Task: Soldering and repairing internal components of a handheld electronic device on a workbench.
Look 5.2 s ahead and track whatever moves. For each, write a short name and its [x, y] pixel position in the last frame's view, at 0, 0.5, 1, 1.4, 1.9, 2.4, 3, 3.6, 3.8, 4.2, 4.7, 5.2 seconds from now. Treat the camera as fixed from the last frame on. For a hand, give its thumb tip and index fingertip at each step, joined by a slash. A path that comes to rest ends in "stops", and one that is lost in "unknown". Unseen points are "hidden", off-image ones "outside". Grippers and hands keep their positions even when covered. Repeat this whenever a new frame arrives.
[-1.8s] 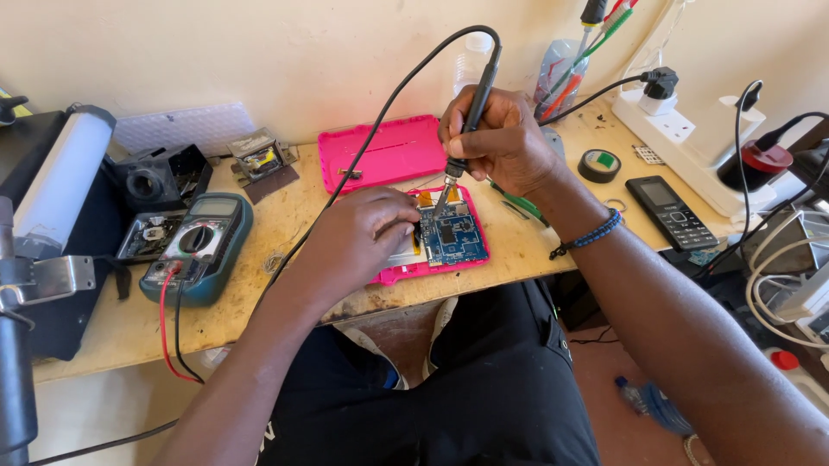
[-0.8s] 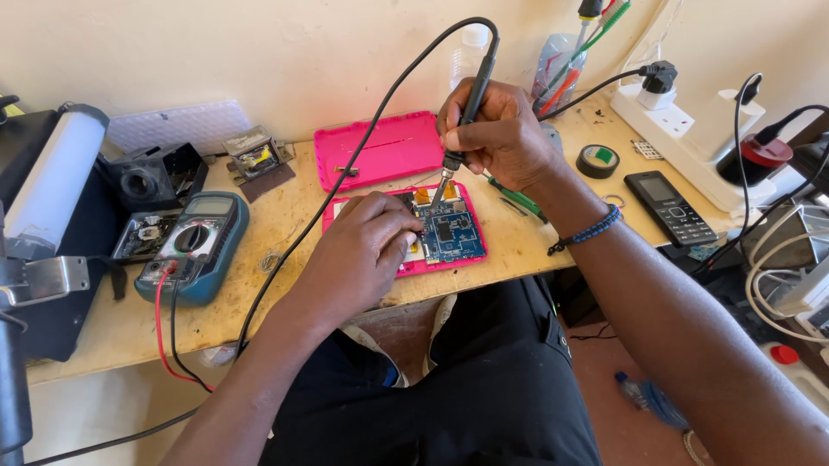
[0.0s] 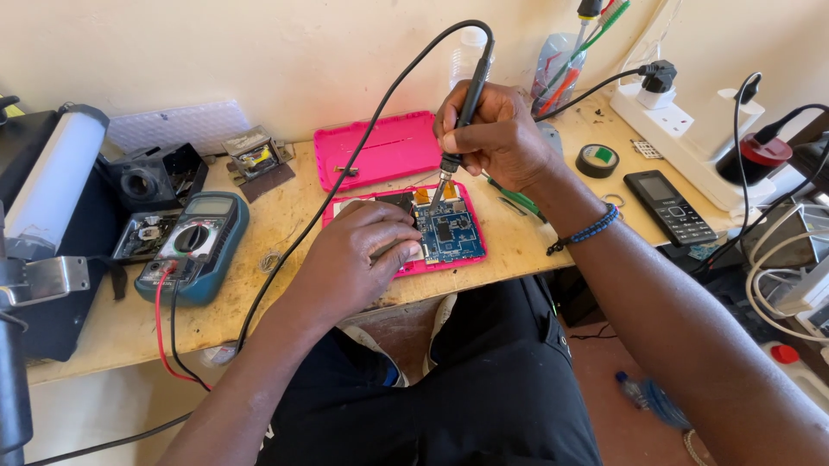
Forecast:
black corded soldering iron: [462, 126] [458, 139] [454, 143] [453, 145] [454, 147] [456, 151] [457, 152] [467, 127] [463, 115] [447, 74] [456, 68] [453, 72]
left hand: [419, 247]/[419, 236] [411, 249]/[421, 237] [411, 248]/[423, 231] [410, 248]/[422, 229] [413, 248]/[423, 227] [414, 247]/[423, 228] [414, 248]/[422, 228] [408, 248]/[419, 230] [407, 240]/[411, 224] [381, 188]/[394, 184] [402, 177]/[418, 174] [403, 183]/[416, 188]
right hand: [447, 145]/[449, 133] [442, 159]/[444, 141] [435, 167]/[438, 146] [434, 167]/[438, 146] [433, 171]/[439, 151] [433, 175]/[442, 154] [432, 177]/[443, 154] [445, 144]/[453, 126] [445, 136]/[455, 123] [432, 95]/[439, 81] [440, 92]/[448, 76] [439, 92]/[442, 76]

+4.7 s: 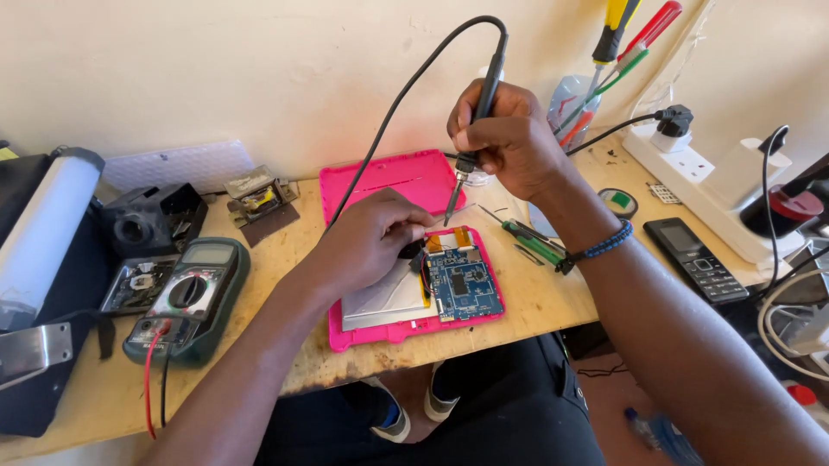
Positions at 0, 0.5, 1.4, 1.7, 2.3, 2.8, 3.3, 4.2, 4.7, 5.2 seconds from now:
black corded soldering iron: [478, 123] [474, 125] [477, 128] [478, 131] [477, 130] [477, 131] [479, 132] [450, 179] [462, 162] [462, 161]
thin red battery wire: [424, 259] [423, 258] [430, 280] [427, 288] [424, 288] [424, 286] [423, 284] [418, 263] [420, 272] [421, 273]
left hand: [415, 227]/[431, 223] [417, 235]/[430, 241] [429, 276]/[440, 271] [419, 291]/[435, 277] [422, 286]/[426, 283] [427, 302]/[431, 289] [419, 272]/[423, 269] [429, 225]/[426, 215] [414, 255]/[420, 250] [418, 264]/[421, 258]
right hand: [460, 146]/[469, 130] [458, 145]/[462, 129] [459, 149]/[465, 133] [461, 150]/[465, 135] [459, 153]/[465, 137] [458, 152]/[463, 137] [461, 155]/[467, 138] [432, 207]/[426, 191] [441, 178]/[435, 164] [439, 177]/[434, 163]

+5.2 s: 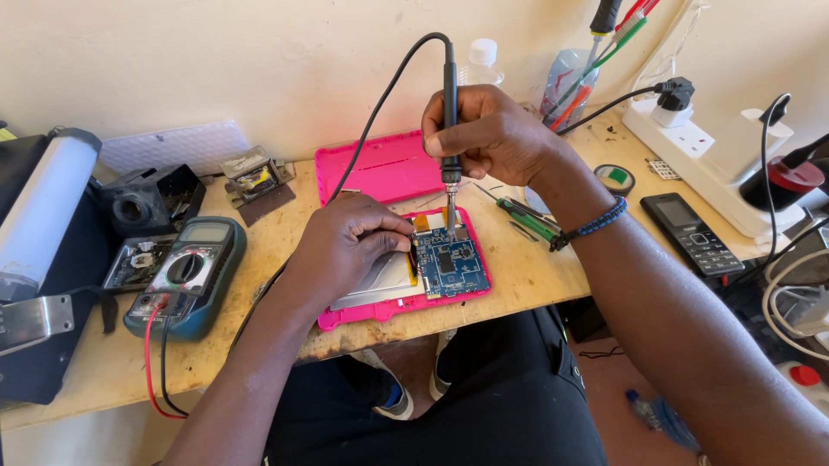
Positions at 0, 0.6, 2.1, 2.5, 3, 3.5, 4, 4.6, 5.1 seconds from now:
black corded soldering iron: [451, 132] [450, 129] [446, 117] [444, 114] [421, 156] [417, 159] [417, 161] [418, 161] [425, 117]
thin red battery wire: [412, 247] [413, 247] [408, 235] [405, 226] [404, 216] [399, 218] [400, 219] [401, 221] [413, 256]
left hand: [409, 238]/[412, 232] [408, 238]/[411, 233] [404, 207]/[403, 194] [400, 202]/[401, 189] [394, 200]/[395, 187] [385, 199]/[388, 191] [392, 198]/[394, 189] [393, 197]/[395, 190] [413, 243]/[420, 238]
right hand: [428, 148]/[422, 134] [428, 144]/[423, 131] [425, 126]/[417, 107] [418, 128]/[417, 139] [394, 186]/[393, 182] [398, 184]/[393, 183] [397, 187]/[393, 187] [397, 186]/[391, 186] [418, 114]/[406, 122]

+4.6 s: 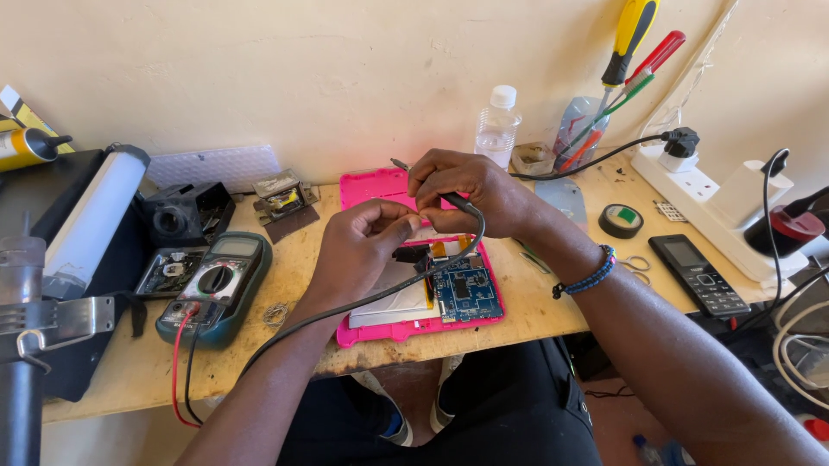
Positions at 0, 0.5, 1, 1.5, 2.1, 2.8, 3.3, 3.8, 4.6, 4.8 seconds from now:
black corded soldering iron: [442, 192] [451, 153] [470, 142] [467, 144] [468, 142] [472, 147] [471, 149] [475, 148] [473, 150] [468, 153]
thin red battery wire: [422, 246] [431, 279] [430, 282] [430, 282] [427, 283] [425, 281] stops
left hand: [415, 223]/[417, 216] [433, 267]/[439, 262] [429, 277]/[432, 267] [426, 273]/[434, 268] [421, 276]/[432, 271] [423, 272]/[422, 273] [424, 265]/[427, 267] [426, 264]/[431, 252] [419, 268]/[428, 262] [415, 270]/[426, 263]
right hand: [421, 213]/[415, 212] [445, 150]/[433, 156] [467, 121]/[457, 139] [466, 123]/[456, 140] [466, 121]/[457, 137] [471, 123]/[465, 139] [469, 123]/[465, 139] [474, 122]/[467, 138] [470, 127]/[464, 144] [467, 130]/[458, 147]

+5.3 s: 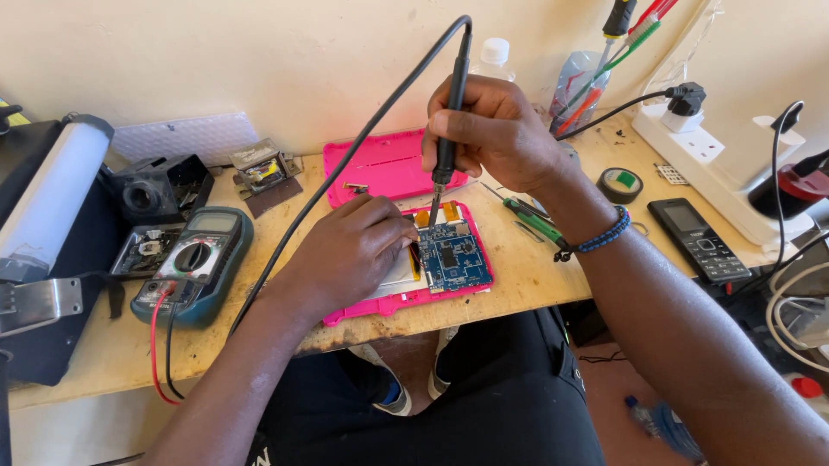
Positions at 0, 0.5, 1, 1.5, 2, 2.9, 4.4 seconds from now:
black corded soldering iron: [449, 132] [449, 121] [444, 138] [438, 144] [439, 145] [436, 149] [451, 135]
right hand: [434, 120]/[436, 128] [439, 144]/[438, 121] [419, 153]/[437, 130] [415, 164]/[431, 137] [416, 164]/[429, 141] [414, 172]/[427, 144] [424, 149]/[440, 128]

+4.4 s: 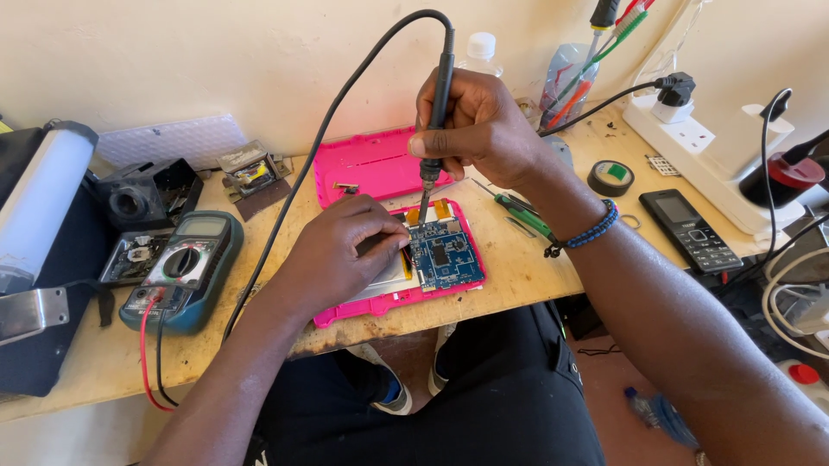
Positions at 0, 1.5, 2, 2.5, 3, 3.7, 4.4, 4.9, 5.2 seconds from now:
black corded soldering iron: [437, 131] [427, 144] [426, 146] [424, 148] [435, 135] [439, 121] [441, 111] [443, 107] [435, 96]
left hand: [407, 241]/[405, 233] [389, 248]/[407, 240] [390, 245]/[407, 241] [389, 245]/[408, 241] [387, 248]/[409, 242] [379, 225]/[400, 212] [399, 206]/[405, 197] [370, 208]/[391, 202] [373, 223]/[387, 212]
right hand: [409, 146]/[425, 124] [400, 168]/[417, 141] [399, 171]/[416, 142] [400, 173]/[414, 143] [406, 150]/[427, 131] [412, 132]/[429, 116] [419, 119]/[430, 105] [421, 115]/[433, 101] [414, 112]/[421, 90]

